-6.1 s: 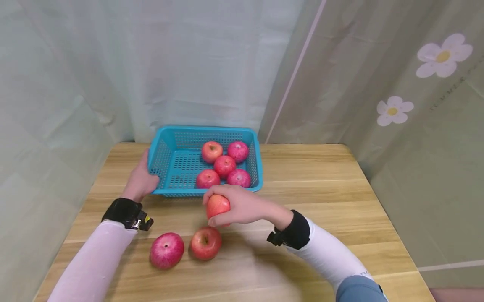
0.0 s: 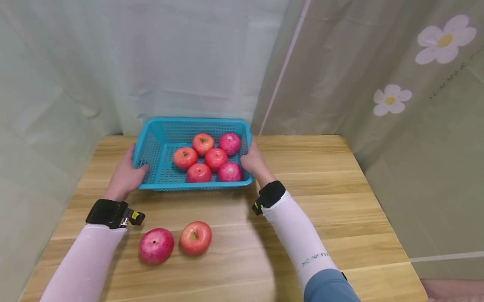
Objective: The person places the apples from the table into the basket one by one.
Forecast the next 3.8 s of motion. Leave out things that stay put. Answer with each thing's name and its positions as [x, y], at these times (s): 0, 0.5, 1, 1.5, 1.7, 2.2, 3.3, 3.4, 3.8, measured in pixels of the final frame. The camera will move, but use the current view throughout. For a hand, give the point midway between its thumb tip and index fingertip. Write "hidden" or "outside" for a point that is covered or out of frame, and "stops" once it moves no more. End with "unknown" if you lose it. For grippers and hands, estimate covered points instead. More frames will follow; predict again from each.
red-orange apple: [196, 238] [196, 238] [196, 238] [196, 238] [196, 238] [198, 239] [172, 204] [166, 194] [160, 159]

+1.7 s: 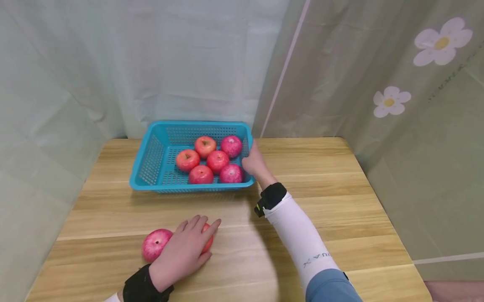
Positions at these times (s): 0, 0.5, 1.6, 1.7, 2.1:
red-orange apple: [200, 239] [200, 239] [174, 204] [169, 194] [163, 160]
left hand: [207, 240] [206, 244] [179, 205] [172, 194] [163, 163]

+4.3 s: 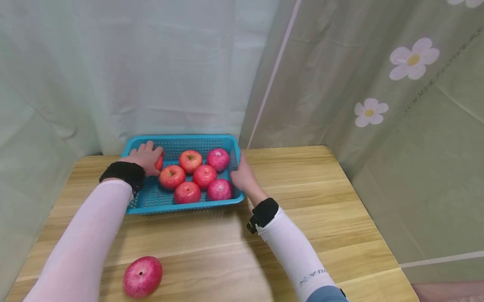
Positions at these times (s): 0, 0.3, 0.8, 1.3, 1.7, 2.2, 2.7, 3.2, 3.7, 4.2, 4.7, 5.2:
left hand: [152, 165] [154, 166] [154, 164] [153, 161] [152, 161] [152, 160] [150, 159] [145, 154] [152, 182] [159, 232] [159, 268] [153, 279]

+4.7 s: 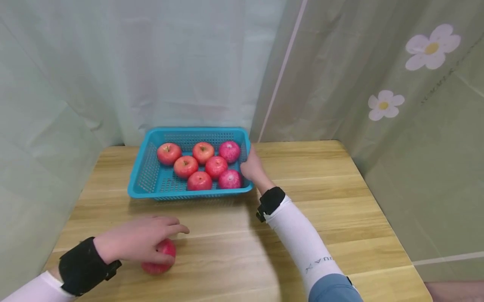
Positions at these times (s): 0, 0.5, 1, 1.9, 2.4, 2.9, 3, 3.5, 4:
dark pink-red apple: [158, 256] [160, 255] [160, 255] [160, 256] [160, 254] [170, 222] [170, 211] [167, 175] [166, 177]
left hand: [172, 249] [167, 260] [165, 263] [159, 267] [161, 264] [169, 230] [170, 218] [167, 179] [165, 179]

